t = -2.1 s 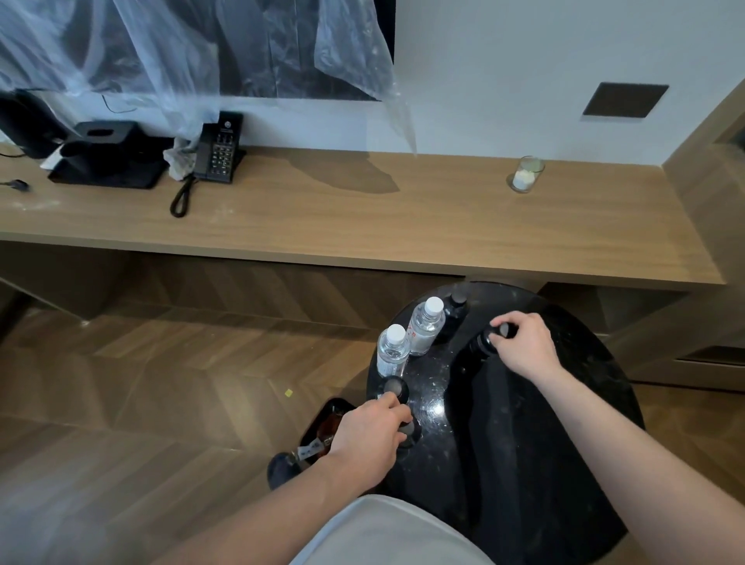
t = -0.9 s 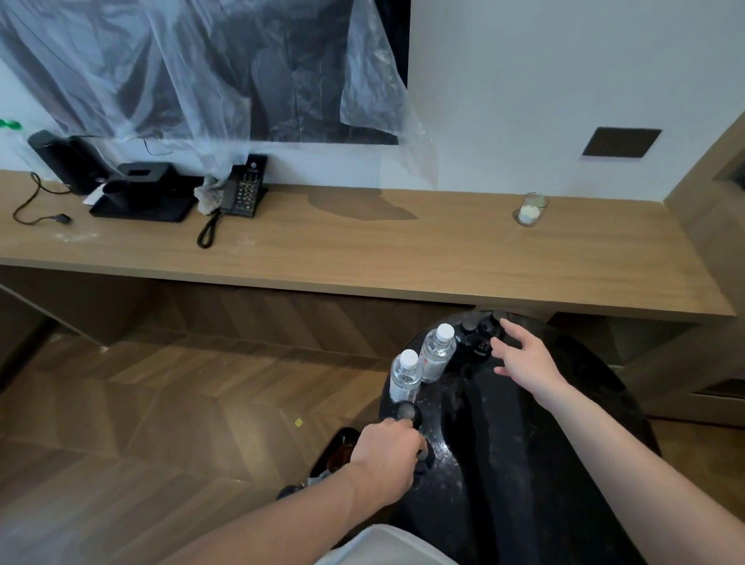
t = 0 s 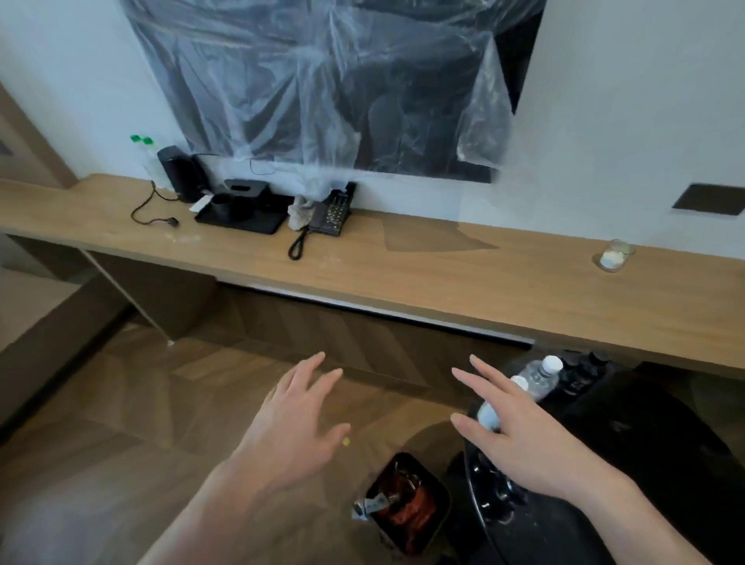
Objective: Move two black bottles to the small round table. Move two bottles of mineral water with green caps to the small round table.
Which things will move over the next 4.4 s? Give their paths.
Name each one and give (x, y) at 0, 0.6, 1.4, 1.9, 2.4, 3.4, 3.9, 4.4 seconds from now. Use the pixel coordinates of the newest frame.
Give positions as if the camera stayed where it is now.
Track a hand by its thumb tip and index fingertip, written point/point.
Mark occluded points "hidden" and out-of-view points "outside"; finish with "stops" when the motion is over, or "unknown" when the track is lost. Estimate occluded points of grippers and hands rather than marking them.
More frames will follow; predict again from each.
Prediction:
left hand: (353, 418)/(341, 358) (103, 450)/(88, 388) (88, 270)/(76, 239) (70, 245)/(57, 221) (36, 212)/(25, 191) (61, 153)/(55, 142) (92, 140)/(96, 128) (120, 147)/(131, 132)
right hand: (450, 414)/(450, 363) (210, 409)/(230, 355) (183, 257)/(189, 233) (159, 224)/(163, 205) (115, 200)/(124, 183) (113, 154)/(123, 143) (109, 141)/(122, 130) (126, 144)/(139, 132)

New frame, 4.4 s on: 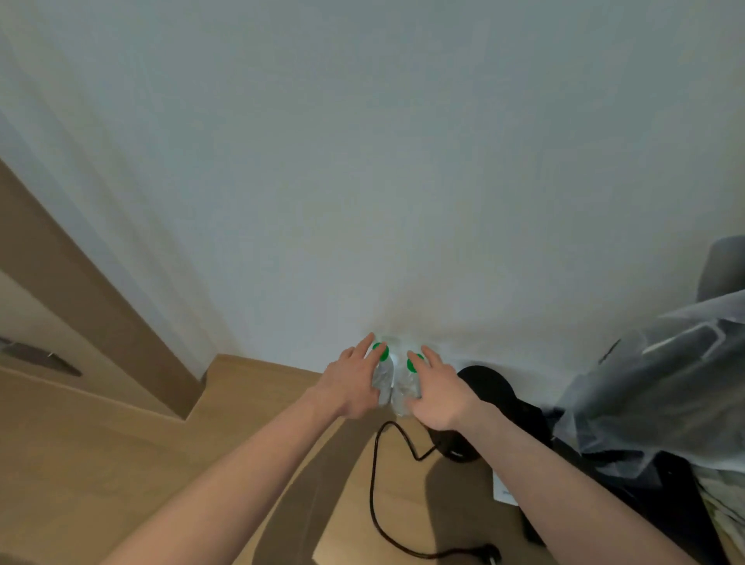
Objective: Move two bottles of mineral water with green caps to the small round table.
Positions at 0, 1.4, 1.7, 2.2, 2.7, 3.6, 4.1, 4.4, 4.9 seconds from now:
green-capped water bottle: (382, 373) (349, 509) outside outside hidden hidden hidden hidden hidden
green-capped water bottle: (406, 382) (430, 532) outside outside hidden hidden hidden hidden hidden
left hand: (375, 389)/(383, 340) (357, 513)/(346, 497) outside/(414, 560) outside unknown
right hand: (406, 394)/(409, 348) (432, 528)/(426, 505) outside outside unknown

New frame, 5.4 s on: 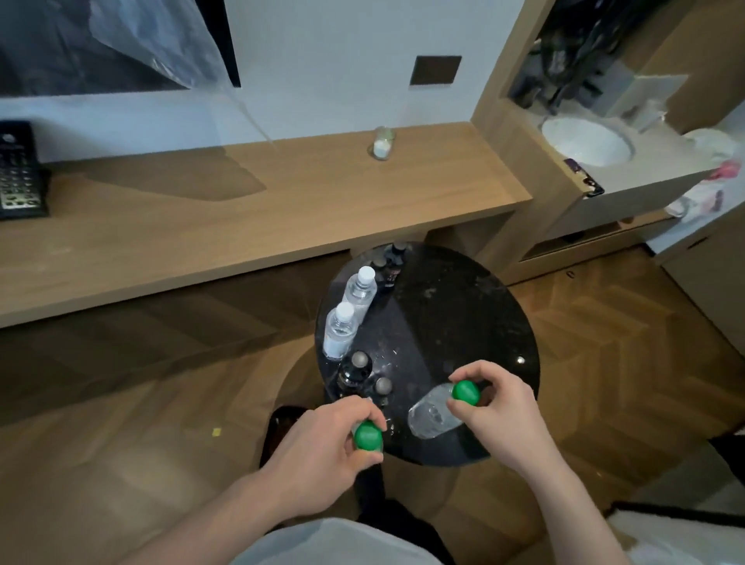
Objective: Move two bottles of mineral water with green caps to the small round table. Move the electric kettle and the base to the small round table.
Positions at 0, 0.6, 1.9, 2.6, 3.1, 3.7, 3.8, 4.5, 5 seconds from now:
green-capped water bottle: (367, 436) (427, 406) (446, 398) hidden hidden hidden hidden hidden hidden
green-capped water bottle: (440, 409) (466, 340) (423, 260) (423, 260) hidden hidden hidden hidden hidden
left hand: (385, 454)/(384, 429) (434, 414)/(433, 397) (372, 360)/(367, 339) (28, 552)/outside outside outside outside unknown
right hand: (449, 403)/(453, 383) (473, 329)/(472, 315) (427, 229)/(418, 204) (191, 437)/(156, 376) outside outside outside outside outside

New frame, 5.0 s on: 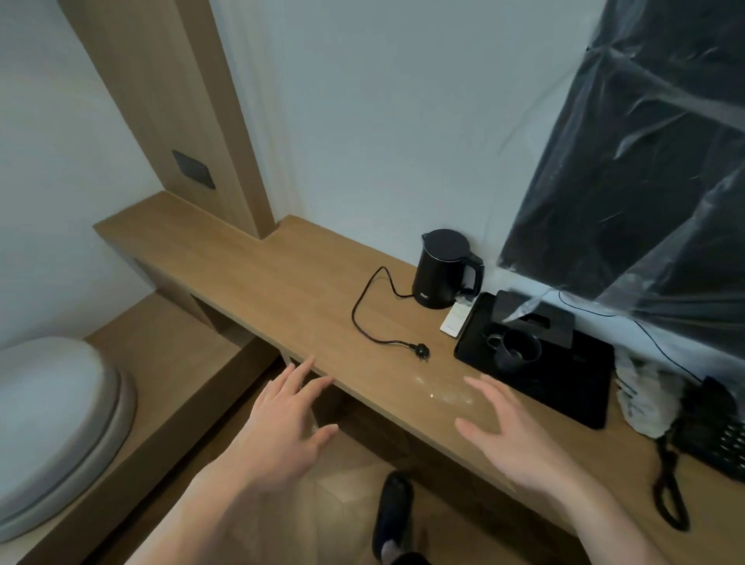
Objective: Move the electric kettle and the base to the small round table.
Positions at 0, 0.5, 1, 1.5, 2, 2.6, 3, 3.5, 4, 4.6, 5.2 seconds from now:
black electric kettle: (445, 269) (445, 269) (442, 264) (403, 233) (333, 239) (320, 249) (321, 252) (321, 252) (323, 249) (321, 248) (316, 224)
round black kettle base with cord: hidden hidden hidden (437, 294) (437, 294) (437, 294) (434, 293) (425, 309) (411, 307) (392, 304) (418, 229)
left hand: (339, 420)/(334, 368) (372, 310)/(365, 279) (398, 282)/(396, 264) (399, 238)/(399, 254) (330, 239)/(329, 252) (312, 259)/(311, 263) (310, 259)/(312, 265) (309, 263)/(316, 265) (309, 262)/(317, 265) (310, 260)/(317, 266) (294, 226)/(304, 235)
right hand: (453, 418)/(462, 370) (459, 288)/(482, 276) (440, 281)/(443, 282) (391, 259)/(394, 249) (323, 271)/(337, 253) (364, 280)/(361, 268) (419, 285)/(452, 275) (409, 297)/(451, 296) (395, 300)/(435, 286) (382, 290)/(405, 290) (401, 216)/(415, 207)

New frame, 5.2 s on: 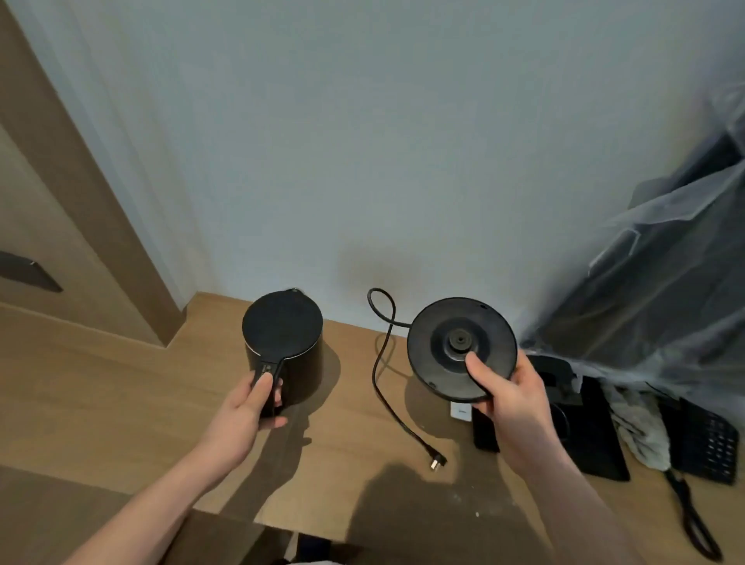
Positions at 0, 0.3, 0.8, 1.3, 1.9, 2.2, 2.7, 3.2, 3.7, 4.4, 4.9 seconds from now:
black electric kettle: (284, 344) (303, 338) outside outside hidden hidden hidden hidden hidden hidden hidden
round black kettle base with cord: (461, 348) (547, 368) outside hidden hidden hidden hidden hidden hidden hidden hidden
left hand: (267, 375)/(282, 380) (291, 395)/(308, 399) outside unknown
right hand: (466, 359)/(475, 336) (572, 403)/(583, 360) outside unknown

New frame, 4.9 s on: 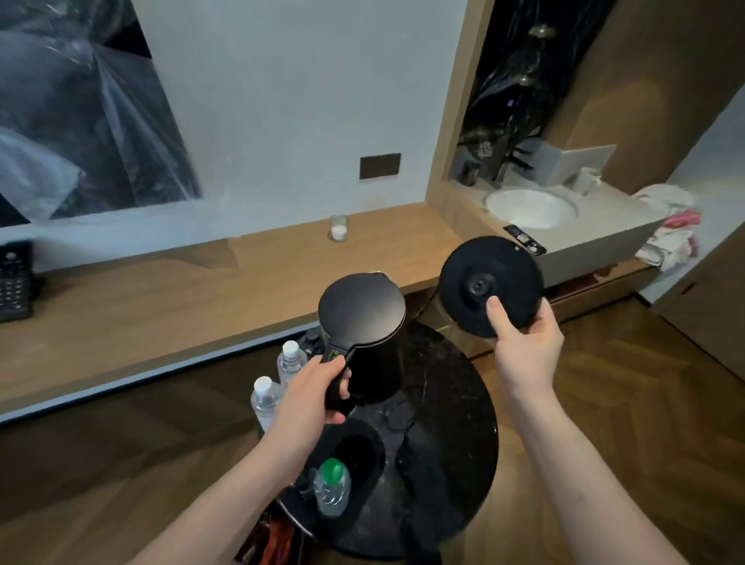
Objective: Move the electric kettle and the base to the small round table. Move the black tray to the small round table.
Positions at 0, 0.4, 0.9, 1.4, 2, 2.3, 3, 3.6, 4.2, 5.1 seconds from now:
black electric kettle: (363, 332) (391, 354) (383, 394) (376, 399) (374, 399) (374, 399) (374, 399) (374, 399) hidden hidden
round black kettle base with cord: (490, 287) (470, 339) (447, 388) (442, 409) (442, 409) (442, 409) (442, 409) hidden hidden hidden
left hand: (339, 360)/(345, 375) (391, 374)/(400, 395) (385, 420)/(397, 432) (388, 426)/(394, 438) (412, 426)/(400, 397) (346, 424)/(342, 388) outside outside outside outside
right hand: (492, 297)/(514, 282) (477, 344)/(479, 339) (457, 390)/(459, 389) (462, 427)/(471, 422) (435, 403)/(421, 388) (418, 383)/(401, 365) outside outside outside outside

